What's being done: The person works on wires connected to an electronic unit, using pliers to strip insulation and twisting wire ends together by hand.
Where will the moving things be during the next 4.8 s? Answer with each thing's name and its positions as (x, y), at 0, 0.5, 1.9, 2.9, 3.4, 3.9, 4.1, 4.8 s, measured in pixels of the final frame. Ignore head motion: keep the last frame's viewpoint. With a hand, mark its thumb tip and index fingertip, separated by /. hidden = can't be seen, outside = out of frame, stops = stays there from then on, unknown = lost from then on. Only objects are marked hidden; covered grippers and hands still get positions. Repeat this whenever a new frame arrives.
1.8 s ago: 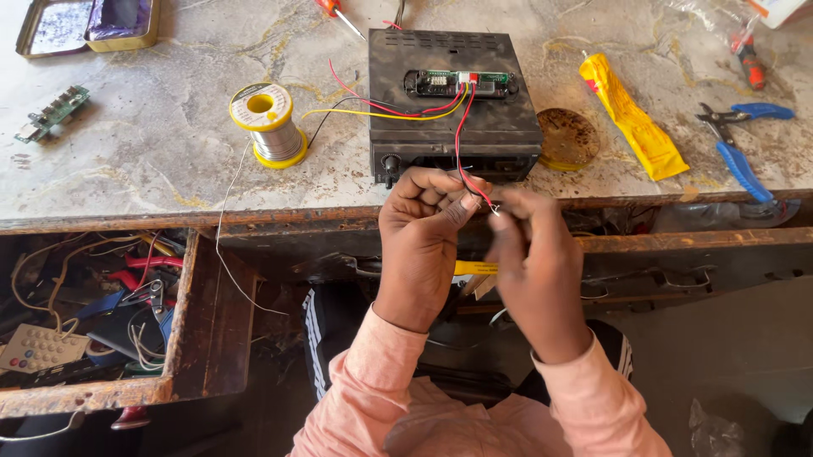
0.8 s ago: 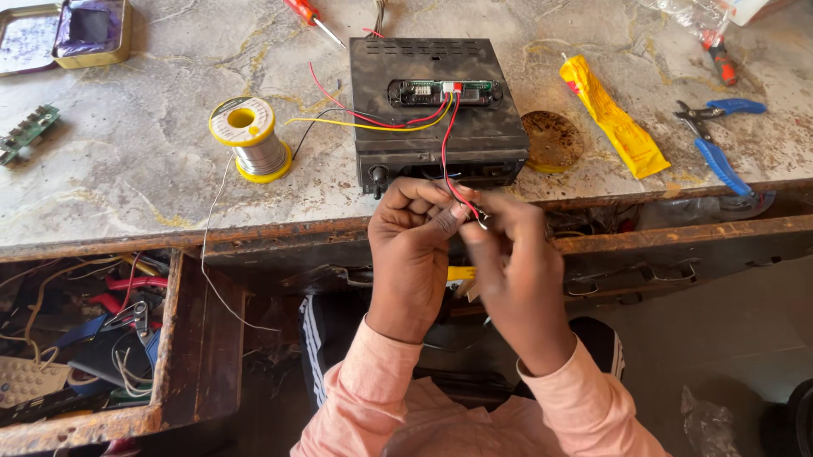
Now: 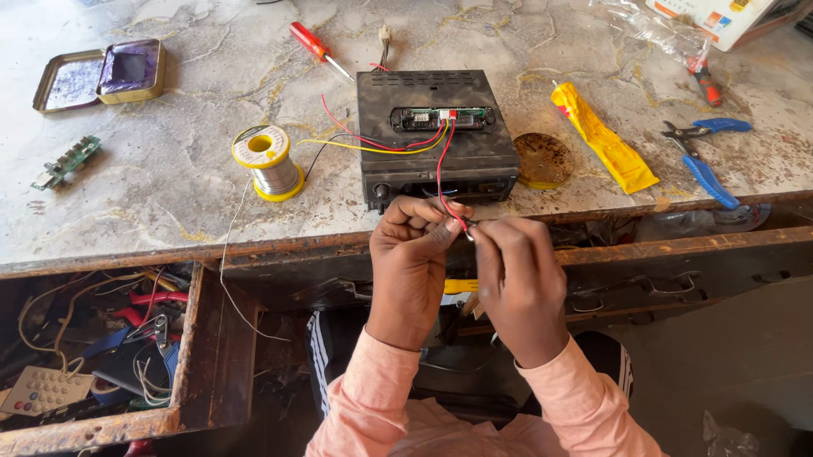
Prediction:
red and black wire pair: (440, 182) (443, 182) (446, 170) (508, 162) (485, 164) (445, 145) (437, 150) (459, 159)
left hand: (452, 222)/(432, 214) (452, 223)/(432, 213) (457, 225)/(461, 204) (508, 260)/(489, 182) (474, 224)/(510, 218) (464, 196)/(488, 171) (463, 209)/(483, 183) (472, 211)/(454, 196)
right hand: (481, 234)/(491, 226) (496, 228)/(486, 220) (480, 217)/(491, 209) (563, 176)/(536, 168) (549, 183)/(544, 171) (522, 191)/(517, 181) (518, 207)/(502, 187) (508, 220)/(514, 200)

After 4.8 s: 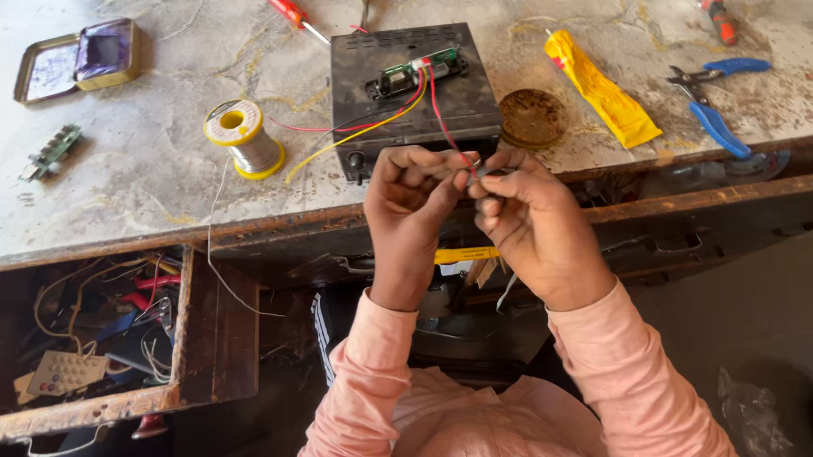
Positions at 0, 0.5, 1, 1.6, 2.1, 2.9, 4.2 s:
red and black wire pair: (441, 124) (436, 132) (429, 139) (426, 142) stops
left hand: (457, 178)/(437, 163) (451, 179)/(427, 172) (446, 179)/(422, 179) stops
right hand: (497, 185)/(504, 165) (478, 179)/(483, 173) (469, 194)/(480, 186) (474, 191)/(477, 187) (478, 188)/(478, 190) (469, 204)/(468, 194) (478, 183)/(461, 204)

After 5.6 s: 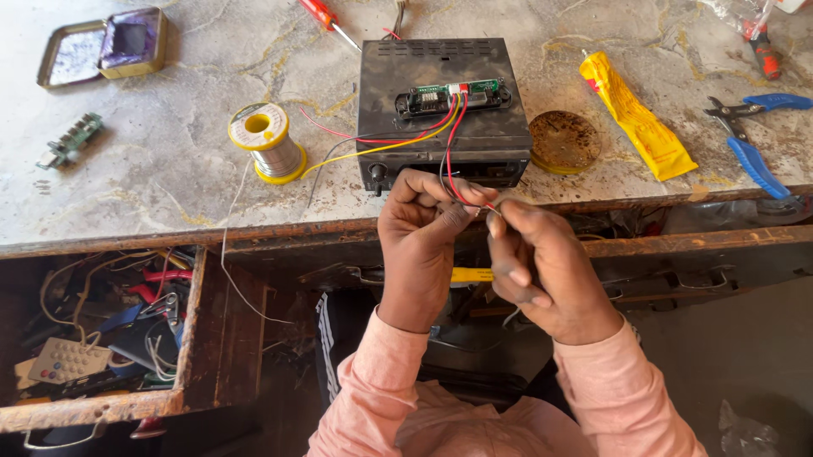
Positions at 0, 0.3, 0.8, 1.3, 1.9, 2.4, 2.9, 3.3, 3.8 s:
red and black wire pair: (447, 157) (450, 159) (449, 155) (448, 158) (455, 159) (462, 173) (457, 159) (450, 157) (450, 137)
left hand: (471, 206)/(448, 201) (470, 204)/(447, 197) (471, 202)/(448, 198) (475, 203)/(459, 200) (477, 190)/(466, 189) (430, 176)/(437, 162) (457, 200)/(448, 185) (447, 202)/(443, 181) (421, 157)/(430, 137)
right hand: (512, 215)/(493, 232) (497, 222)/(506, 209) (500, 220)/(512, 212) (500, 221)/(508, 214) (506, 213)/(525, 191) (512, 211)/(516, 206) (506, 226)/(500, 215) (506, 210)/(508, 184) (495, 152)/(536, 140)

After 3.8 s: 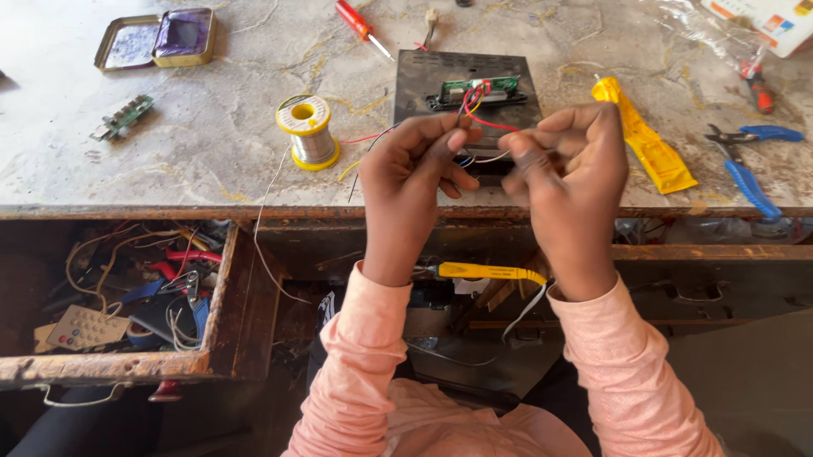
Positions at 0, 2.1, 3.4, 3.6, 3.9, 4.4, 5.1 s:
blue-handled pliers: (738, 155) (732, 93) (493, 150) (493, 150) (487, 153) (488, 153) (505, 150)
red and black wire pair: (480, 122) (461, 147) (463, 151) (463, 147) (461, 144) (462, 149) (456, 145)
left hand: (455, 136)/(463, 121) (443, 159)/(441, 150) (449, 165)/(430, 153) (447, 164)/(431, 153) (447, 163)/(431, 152) (448, 164)/(430, 156) (439, 158)/(416, 149)
right hand: (518, 139)/(554, 130) (723, 151)/(748, 142) (522, 162)/(492, 140) (521, 163)/(495, 143) (523, 164)/(493, 144) (522, 166)/(493, 139) (537, 175)/(507, 126)

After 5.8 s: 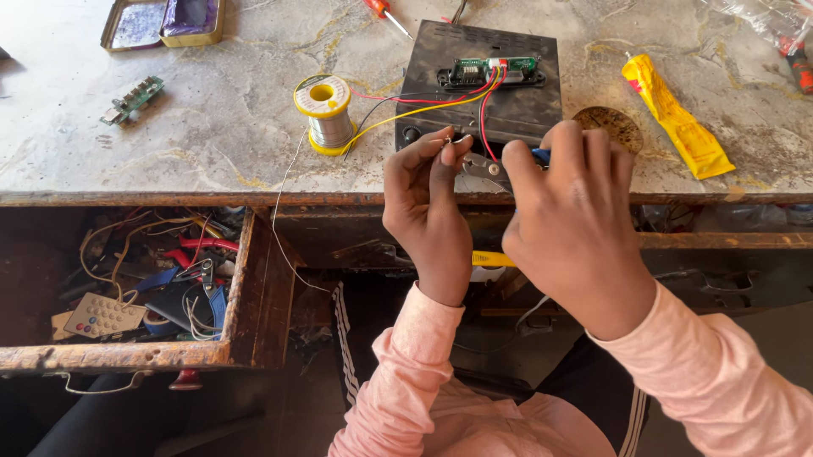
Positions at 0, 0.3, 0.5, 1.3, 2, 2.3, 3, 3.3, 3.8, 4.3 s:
blue-handled pliers: (508, 168) (502, 163) (500, 164) (497, 181) (477, 178) (498, 184) (495, 168) (498, 170) (486, 188) (493, 182)
left hand: (447, 156)/(438, 141) (452, 162)/(420, 161) (454, 165)/(424, 164) (465, 165)/(441, 158) (458, 161)/(438, 181) (459, 160)/(426, 159) (475, 170)/(427, 149) (477, 170)/(429, 149) (461, 166)/(442, 157) (460, 165)/(448, 157)
right hand: (532, 199)/(520, 159) (524, 193)/(521, 165) (521, 190)/(518, 164) (516, 209)/(509, 169) (478, 192)/(493, 183) (511, 225)/(518, 187) (520, 177)/(534, 180) (516, 174)/(528, 178) (502, 229)/(496, 177) (505, 217)/(504, 184)

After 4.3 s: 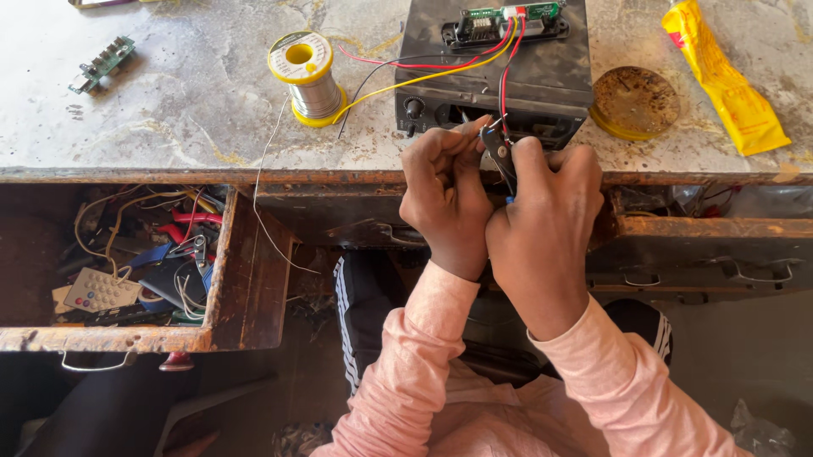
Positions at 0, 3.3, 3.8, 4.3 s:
blue-handled pliers: (504, 163) hidden (783, 83) hidden
red and black wire pair: (503, 79) (498, 111) stops
yellow, red and black wire bundle: (429, 70) (429, 70) (419, 77) (473, 104)
left hand: (467, 141)/(453, 133) (403, 101)/(384, 42) (383, 107)/(377, 90) (450, 151)/(455, 153)

